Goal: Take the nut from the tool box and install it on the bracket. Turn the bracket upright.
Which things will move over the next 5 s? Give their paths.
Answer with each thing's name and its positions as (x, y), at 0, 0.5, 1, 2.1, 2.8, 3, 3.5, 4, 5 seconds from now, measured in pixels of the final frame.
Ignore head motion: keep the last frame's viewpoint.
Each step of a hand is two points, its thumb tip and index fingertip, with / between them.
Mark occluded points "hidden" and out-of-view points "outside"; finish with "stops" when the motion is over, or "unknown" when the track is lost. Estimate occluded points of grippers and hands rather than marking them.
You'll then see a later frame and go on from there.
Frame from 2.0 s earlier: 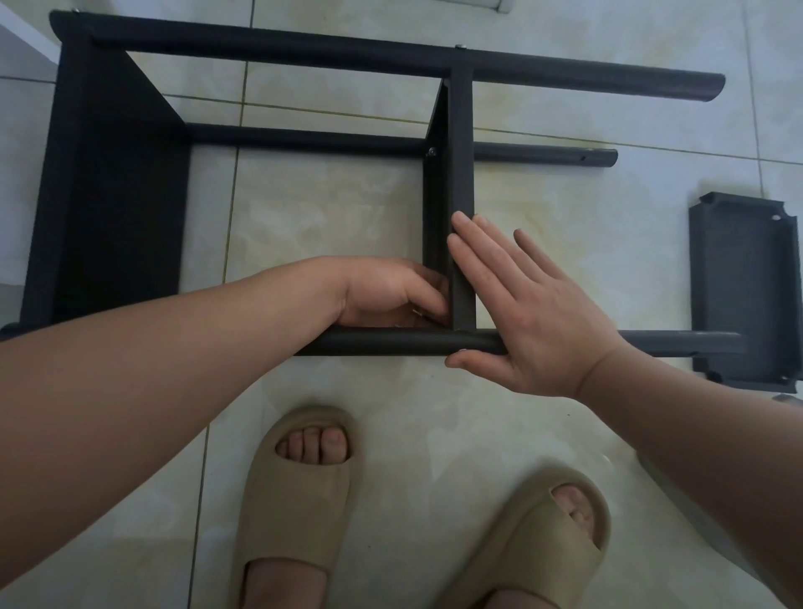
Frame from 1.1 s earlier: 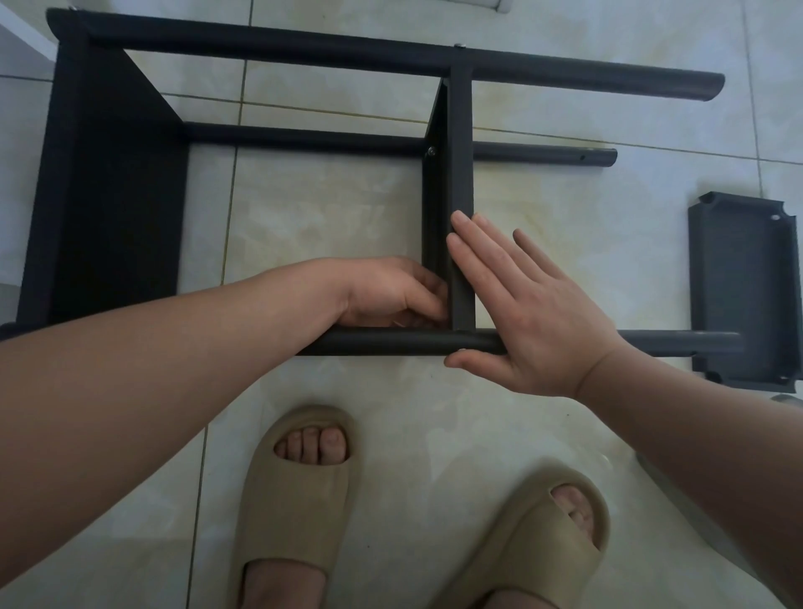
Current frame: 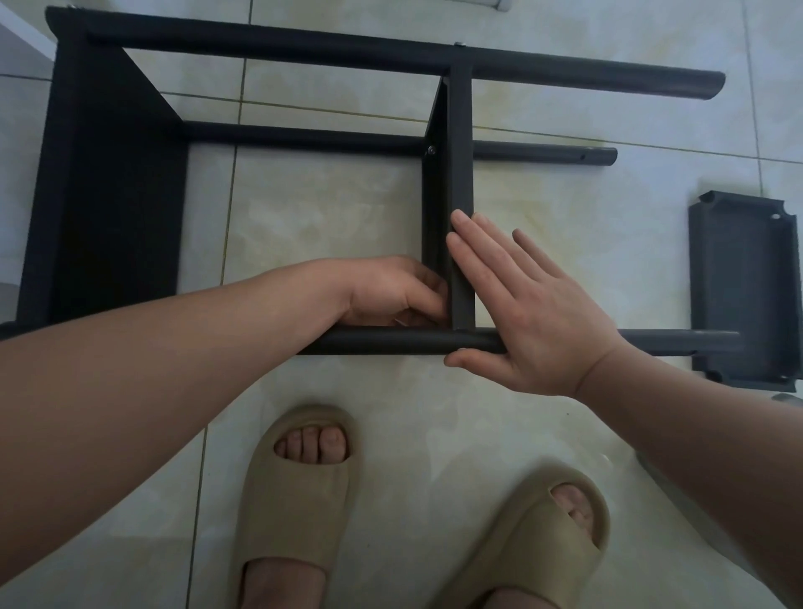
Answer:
black metal rack frame with four poles: (452, 201) (452, 201) (452, 201) (452, 201) (452, 201) (452, 201) (452, 201) (452, 201) (452, 233)
left hand: (443, 323)/(450, 325) (444, 322)/(451, 323) (444, 323)/(450, 325) (443, 322)/(450, 324) (448, 322)/(458, 330) (442, 326)/(447, 326) (449, 322)/(459, 328) (443, 322)/(455, 322) (496, 168)/(521, 108)
right hand: (443, 345)/(459, 234) (442, 346)/(459, 233) (443, 346)/(459, 233) (443, 346)/(459, 233) (443, 345)/(460, 233) (443, 345)/(459, 234) (443, 345)/(460, 233) (442, 346)/(459, 235) (552, 336)/(553, 278)

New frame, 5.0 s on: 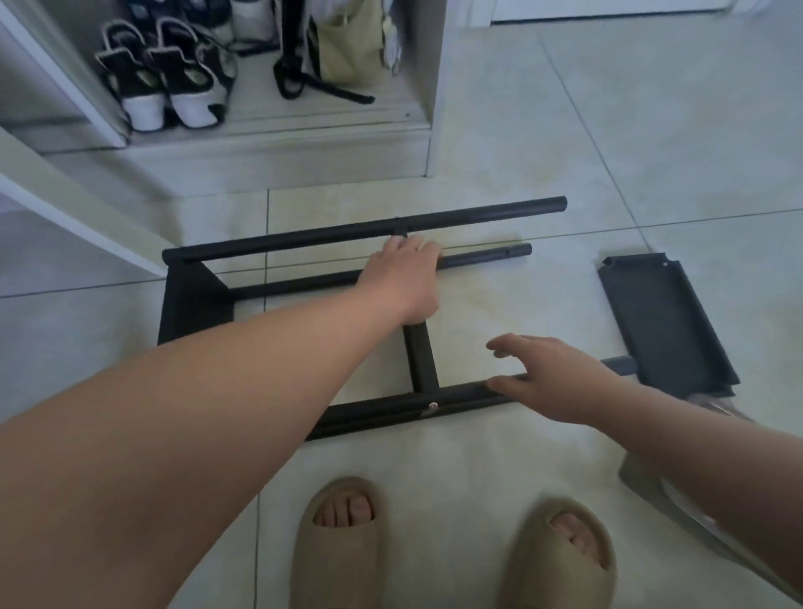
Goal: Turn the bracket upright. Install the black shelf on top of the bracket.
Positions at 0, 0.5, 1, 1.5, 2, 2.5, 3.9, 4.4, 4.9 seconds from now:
black metal rack frame with four poles: (414, 326) (413, 317) (399, 251) (404, 220) (375, 235) (368, 221) (380, 230) stops
black tray shelf with notched corners: (666, 326) (666, 326) (666, 326) (666, 326) (666, 326) (666, 326) (666, 326) (673, 330) (680, 312)
left hand: (426, 285)/(435, 249) (426, 226)/(441, 215) (345, 35)/outside (204, 65)/(198, 134) (137, 180)/(137, 217) (147, 224)/(147, 234) (712, 408)/(663, 360) (678, 360)/(633, 344) (656, 325)/(659, 322)
right hand: (486, 379)/(483, 342) (506, 393)/(512, 379) (580, 335)/(583, 300) outside (676, 212)/(729, 144) (613, 152)/(640, 76) (799, 390)/outside (717, 353)/(727, 326) (734, 328)/(735, 318)

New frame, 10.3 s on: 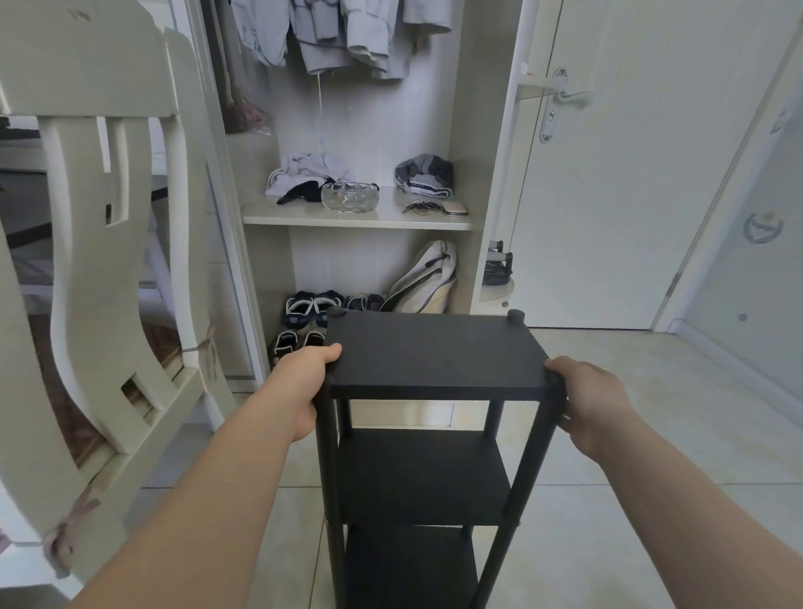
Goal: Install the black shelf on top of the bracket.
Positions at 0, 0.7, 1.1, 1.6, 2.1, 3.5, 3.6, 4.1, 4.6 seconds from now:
black metal rack frame with four poles: (420, 477) (420, 477) (420, 478) (420, 478) (450, 480) (424, 489) (424, 490) stops
black tray shelf with notched corners: (435, 354) (436, 358) (436, 358) (436, 359) (455, 354) (439, 363) (439, 363) (438, 367) (439, 370)
left hand: (341, 348)/(343, 358) (345, 355)/(347, 364) (340, 357)/(351, 361) (342, 359)/(350, 364) (437, 378)/(440, 400) (380, 383)/(383, 396) (380, 384)/(385, 396) (379, 390)/(387, 401) (387, 374)/(374, 394)
right hand: (545, 361)/(545, 369) (541, 366)/(540, 371) (541, 368)/(540, 373) (541, 361)/(530, 370) (482, 370)/(475, 383) (487, 394)/(478, 410) (487, 396)/(478, 411) (484, 402)/(478, 416) (483, 404)/(481, 417)

